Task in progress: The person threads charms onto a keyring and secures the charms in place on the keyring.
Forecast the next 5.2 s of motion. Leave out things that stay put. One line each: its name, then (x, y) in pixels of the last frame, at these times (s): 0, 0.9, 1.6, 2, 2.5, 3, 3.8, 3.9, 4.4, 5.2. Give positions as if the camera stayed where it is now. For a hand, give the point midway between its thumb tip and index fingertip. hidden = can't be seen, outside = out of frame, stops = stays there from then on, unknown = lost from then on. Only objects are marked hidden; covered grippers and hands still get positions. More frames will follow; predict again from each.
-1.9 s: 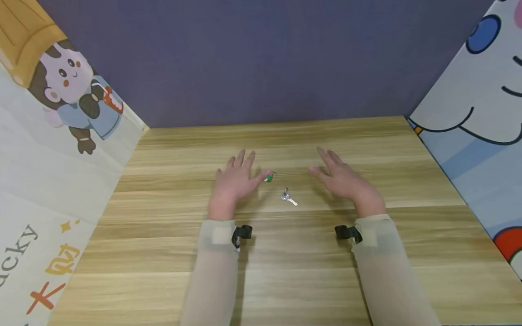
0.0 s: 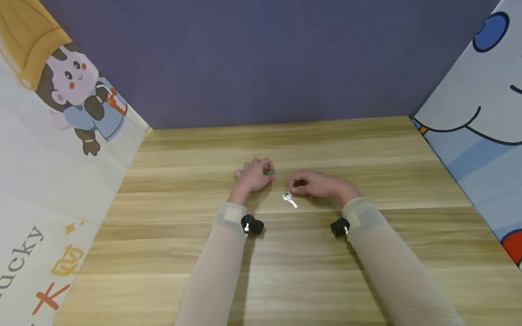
green and white charm on a ring: (268, 171) (271, 164) (282, 175) (277, 178) (287, 178) (279, 180) (283, 176) (282, 176) (287, 181) (291, 183)
silver key on a keyring: (289, 197) (300, 179) (301, 176) (294, 177) (295, 176) (292, 177) (292, 175) (295, 174) (302, 173) (301, 174)
left hand: (276, 175) (273, 148) (287, 155) (285, 160) (289, 160) (288, 158) (284, 162) (284, 162) (290, 165) (293, 169)
right hand: (295, 193) (302, 170) (300, 166) (293, 174) (291, 174) (288, 176) (290, 175) (293, 172) (297, 168) (299, 174)

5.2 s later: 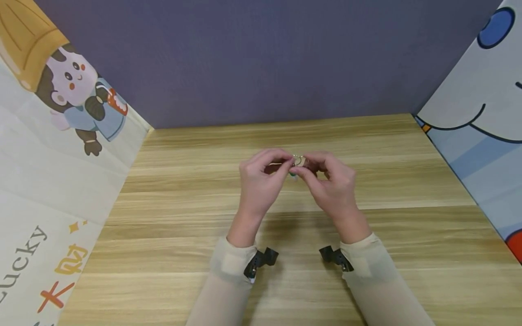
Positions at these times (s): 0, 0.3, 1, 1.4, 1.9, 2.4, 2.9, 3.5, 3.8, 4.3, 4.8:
green and white charm on a ring: (294, 172) (295, 173) (301, 178) (299, 176) (291, 178) (291, 174) (291, 176) (289, 186) (292, 179) stops
left hand: (296, 159) (296, 159) (300, 162) (300, 162) (297, 163) (292, 166) (289, 168) (292, 167) (291, 165) stops
right hand: (301, 162) (303, 161) (303, 160) (301, 161) (299, 169) (297, 169) (295, 171) (296, 171) (295, 169) stops

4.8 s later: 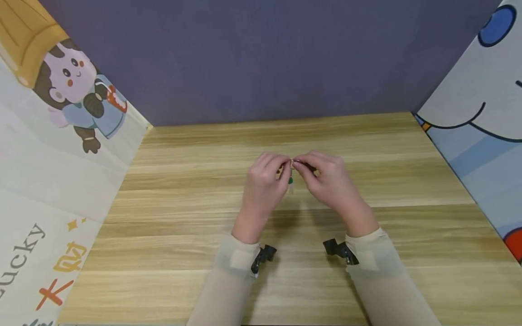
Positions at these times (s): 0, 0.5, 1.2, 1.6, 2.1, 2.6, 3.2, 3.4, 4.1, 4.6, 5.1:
green and white charm on a ring: (291, 179) (291, 180) (291, 177) (293, 177) (292, 179) (292, 179) (288, 181) (286, 172) (268, 165) (269, 165) (274, 171)
left hand: (292, 160) (291, 161) (294, 163) (293, 162) (291, 161) (288, 163) (290, 164) (290, 164) (280, 162) (279, 165) (282, 174)
right hand: (296, 165) (293, 165) (296, 167) (296, 166) (296, 168) (293, 170) (293, 169) (295, 167) (300, 162) (304, 164) (311, 166)

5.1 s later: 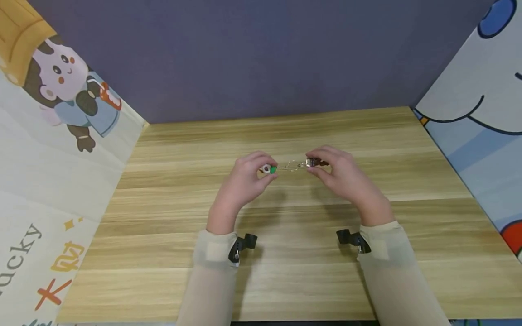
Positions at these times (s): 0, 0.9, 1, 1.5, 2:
green and white charm on a ring: (272, 168) (272, 175) (272, 176) (275, 178) (274, 188)
silver key on a keyring: (312, 162) (310, 170) (310, 172) (310, 174) (307, 185)
left hand: (280, 171) (276, 179) (276, 180) (277, 181) (275, 193)
right hand: (310, 163) (309, 172) (309, 173) (311, 175) (308, 187)

